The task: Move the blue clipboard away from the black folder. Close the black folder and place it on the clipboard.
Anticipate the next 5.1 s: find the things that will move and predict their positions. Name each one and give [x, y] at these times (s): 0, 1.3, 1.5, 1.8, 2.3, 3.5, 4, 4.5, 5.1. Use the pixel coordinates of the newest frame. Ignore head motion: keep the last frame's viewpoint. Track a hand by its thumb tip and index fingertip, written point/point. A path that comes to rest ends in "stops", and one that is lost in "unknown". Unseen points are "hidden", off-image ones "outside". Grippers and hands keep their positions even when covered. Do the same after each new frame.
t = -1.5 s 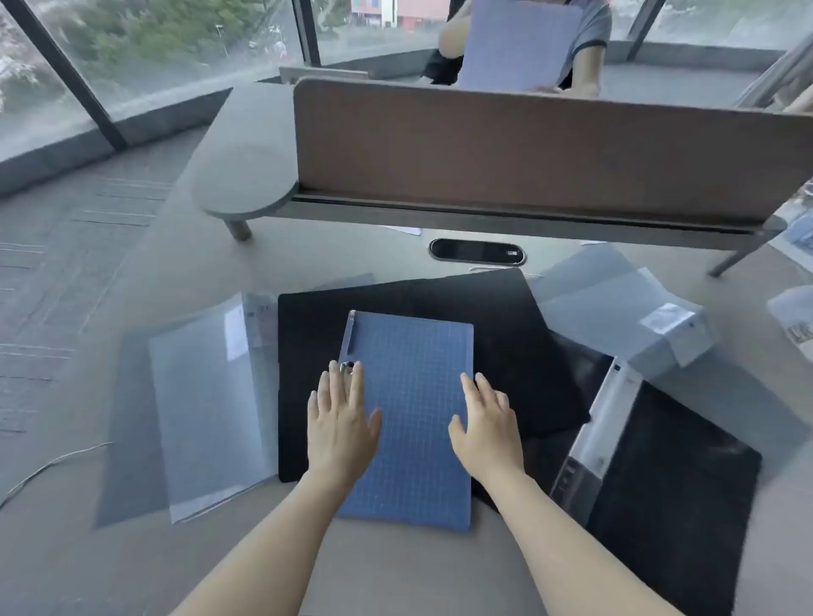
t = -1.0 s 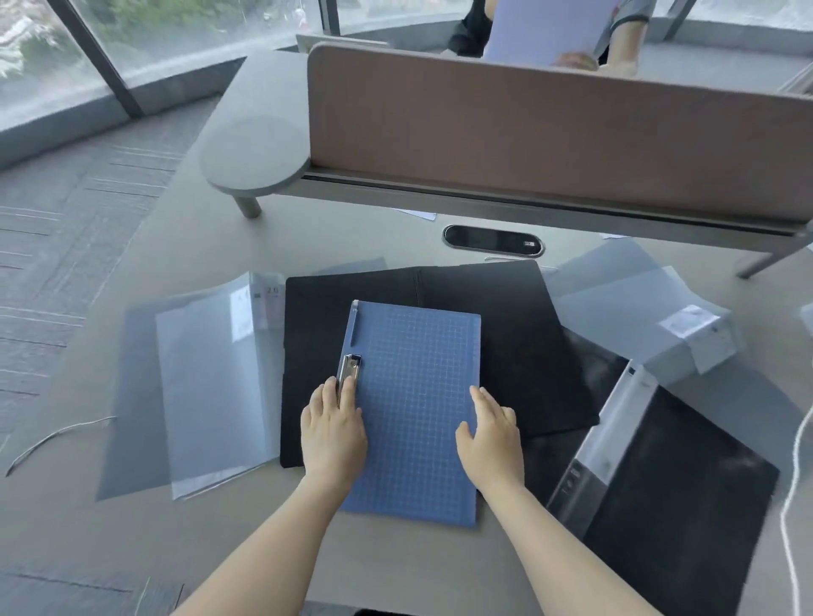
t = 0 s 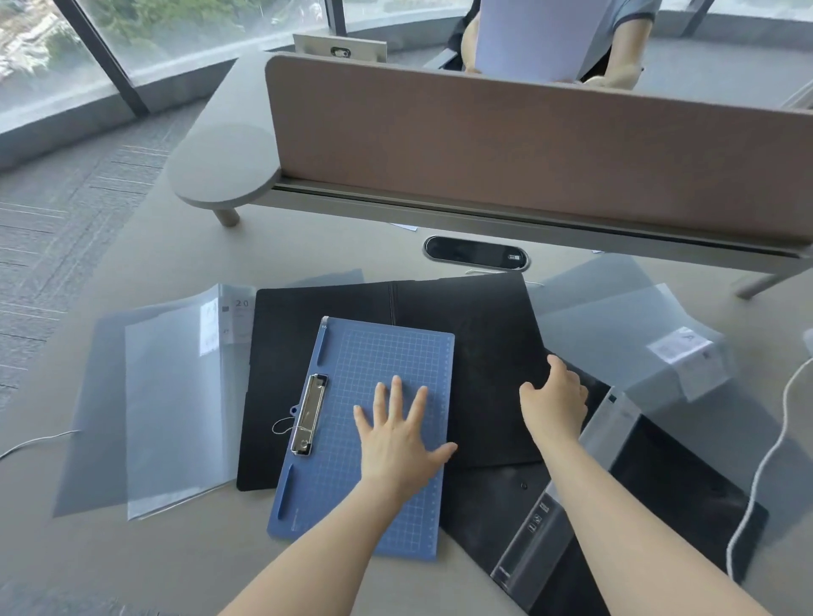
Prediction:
blue clipboard: [372, 434] [325, 439] [331, 439] [332, 438] [337, 442] outside outside outside hidden
plain black folder: [413, 371] [453, 382] [479, 374] [528, 360] [641, 352] [514, 316] [401, 372] [342, 425] [340, 427]
left hand: [452, 440]/[421, 384] [400, 419]/[380, 372] [404, 417]/[385, 374] [404, 411]/[382, 368] [404, 418]/[387, 377] [425, 338]/[439, 324] [342, 392]/[354, 381] [284, 437]/[289, 428] [272, 435]/[263, 439]
right hand: [530, 385]/[552, 359] [600, 366]/[593, 354] [636, 348]/[626, 335] [705, 320]/[693, 303] outside [631, 319]/[623, 309] [488, 381]/[485, 372] [418, 432]/[412, 420] [407, 437]/[417, 428]

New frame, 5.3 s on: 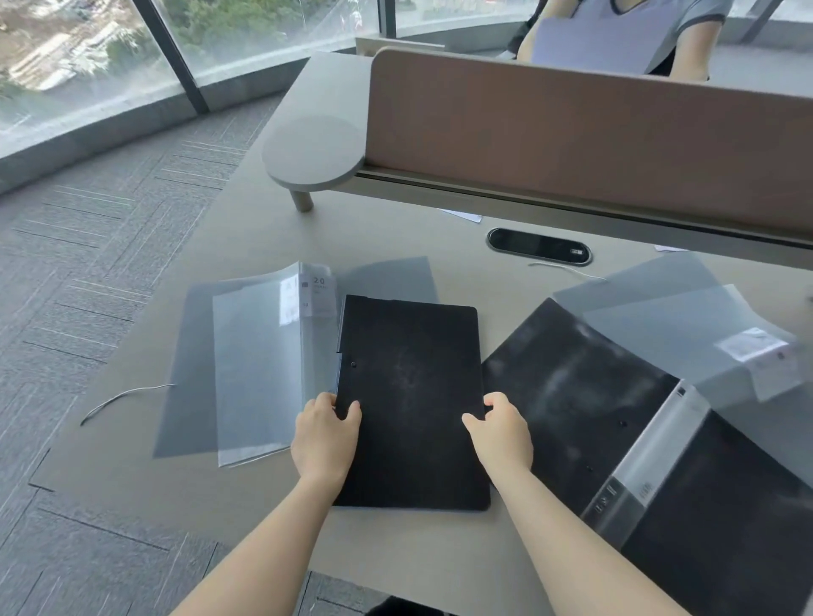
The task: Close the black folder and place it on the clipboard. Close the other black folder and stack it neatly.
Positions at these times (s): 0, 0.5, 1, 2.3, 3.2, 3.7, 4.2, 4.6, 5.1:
black folder with gray spine: [645, 467] [645, 467] [645, 467] [645, 467] [697, 475] [781, 451] [686, 380] [597, 351] [482, 378]
left hand: [352, 401]/[338, 403] [351, 403]/[332, 399] [423, 388]/[415, 376] [650, 467]/[621, 409] [697, 430]/[656, 369] [736, 401]/[715, 326] [618, 328]/[619, 313] [518, 296]/[507, 291] [415, 322]/[413, 320]
right hand: [472, 414]/[485, 401] [467, 415]/[485, 403] [538, 410]/[536, 399] [718, 424]/[719, 403] [766, 354]/[776, 378] outside [731, 214]/[727, 227] [679, 267]/[717, 221] [551, 348]/[545, 333]

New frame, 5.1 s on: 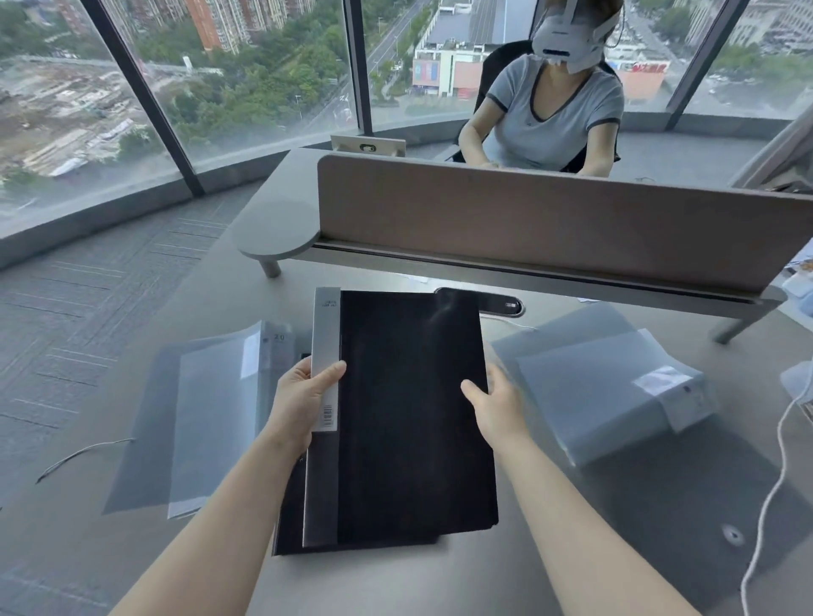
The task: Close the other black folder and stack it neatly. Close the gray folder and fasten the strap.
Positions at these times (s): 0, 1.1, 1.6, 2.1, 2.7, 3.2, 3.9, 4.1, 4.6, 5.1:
black folder with gray spine: [401, 413] [361, 448] [363, 450] [429, 464] [490, 480] [492, 480] [488, 465] stops
translucent gray folder with strap: [241, 413] [241, 413] [241, 413] [241, 413] [241, 413] [241, 413] [241, 413] [241, 413] [259, 406] [262, 407]
left hand: [344, 366]/[343, 364] [295, 428]/[285, 398] [303, 430]/[305, 410] [370, 432]/[369, 411] [426, 447]/[424, 422] [421, 439]/[415, 424] [316, 427]/[301, 402] [300, 431]/[266, 401] [286, 440]/[251, 409] [273, 441]/[241, 417]
right hand: [466, 385]/[461, 373] [417, 426]/[419, 415] [434, 431]/[438, 417] [496, 449]/[486, 439] [568, 478]/[565, 470] [570, 466]/[567, 469] [401, 400]/[403, 380] [380, 405]/[395, 384] [387, 405]/[385, 409] [386, 395]/[378, 385]

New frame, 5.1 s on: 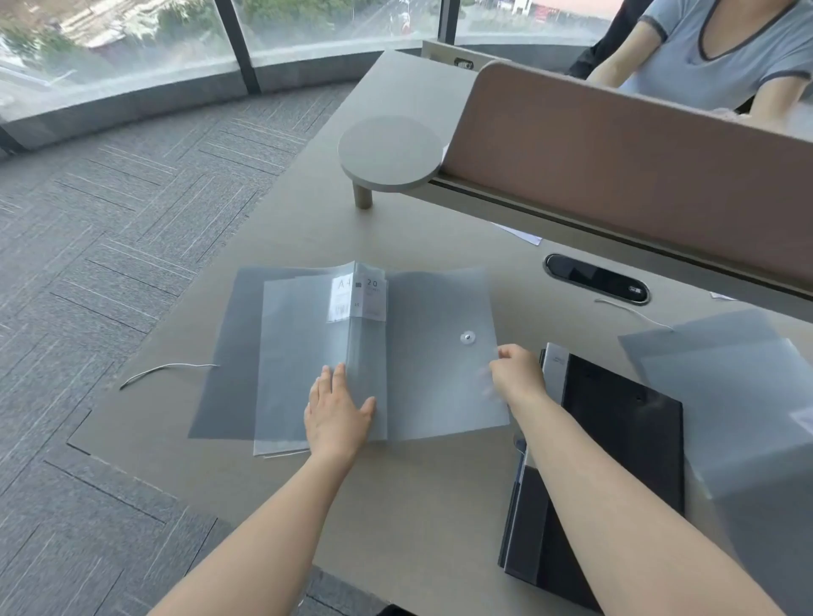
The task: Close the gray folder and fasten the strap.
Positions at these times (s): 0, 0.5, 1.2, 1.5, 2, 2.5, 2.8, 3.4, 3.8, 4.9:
translucent gray folder with strap: [356, 356] [372, 325] [451, 269] [467, 295] [449, 344] [396, 392] [384, 412] [375, 416] stops
left hand: [368, 395]/[334, 362] [357, 355]/[317, 340] [414, 354]/[388, 319] [441, 379]/[421, 342] [414, 408]/[404, 377] [349, 424]/[343, 415] [337, 442]/[330, 441] [360, 432]/[334, 390] [409, 433]/[399, 387] [407, 432]/[398, 386]
right hand: [501, 372]/[491, 358] [526, 338]/[512, 321] [586, 319]/[578, 295] [591, 330]/[593, 313] [544, 358]/[525, 342] [463, 397]/[454, 398] [451, 430]/[452, 431] [463, 434]/[474, 437] [455, 400]/[449, 406] [458, 407]/[457, 417]

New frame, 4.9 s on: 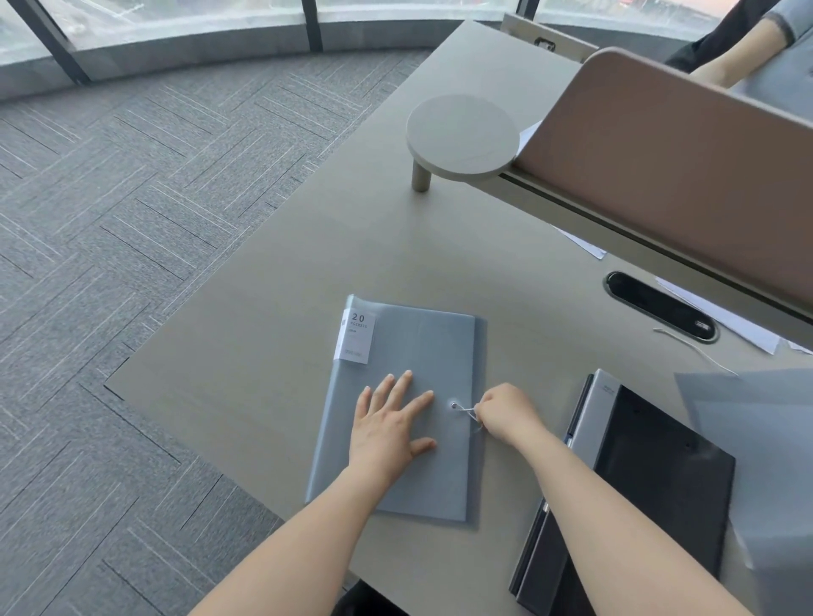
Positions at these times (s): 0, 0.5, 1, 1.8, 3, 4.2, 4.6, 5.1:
translucent gray folder with strap: [400, 409] [400, 409] [404, 409] [426, 406] [647, 534] [540, 455] [520, 432] [520, 432]
left hand: [434, 435]/[430, 386] [431, 435]/[425, 383] [363, 398]/[322, 373] [370, 371]/[356, 371] [582, 479]/[577, 468] [494, 420]/[494, 413] [497, 410]/[466, 376] [625, 430]/[620, 390]
right hand: [490, 419]/[487, 430] [478, 380]/[477, 392] [489, 423]/[483, 429] [505, 410]/[513, 420] [727, 563]/[751, 592] [625, 499]/[624, 496] [617, 495]/[606, 486] [755, 540]/[743, 516]

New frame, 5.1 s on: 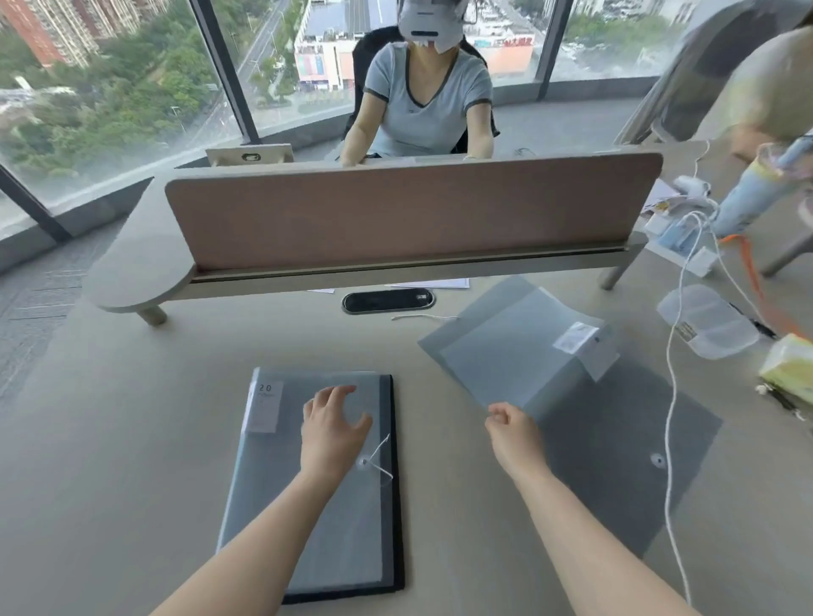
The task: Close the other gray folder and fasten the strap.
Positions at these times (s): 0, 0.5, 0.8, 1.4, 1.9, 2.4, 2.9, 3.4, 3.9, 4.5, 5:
translucent gray folder with strap: [565, 381] [565, 381] [565, 381] [566, 386] [563, 381] [557, 380] [526, 380] [428, 329] [356, 373] [309, 470] [318, 475]
left hand: [364, 413]/[353, 386] [525, 412]/[506, 383] [552, 409]/[527, 373] [556, 403]/[534, 366] [554, 398]/[530, 362] [556, 376]/[533, 338] [511, 358]/[507, 354] [407, 325]/[391, 343] [296, 346]/[298, 351] [253, 431]/[251, 439] [263, 429]/[254, 438]
right hand: [494, 425]/[488, 412] [596, 393]/[604, 361] [615, 379]/[628, 347] [614, 344]/[625, 323] [617, 317]/[608, 320] [601, 292]/[603, 297] [547, 280]/[550, 282] [485, 278]/[494, 240] [427, 334]/[444, 315] [376, 462]/[375, 464] [388, 491]/[389, 496]

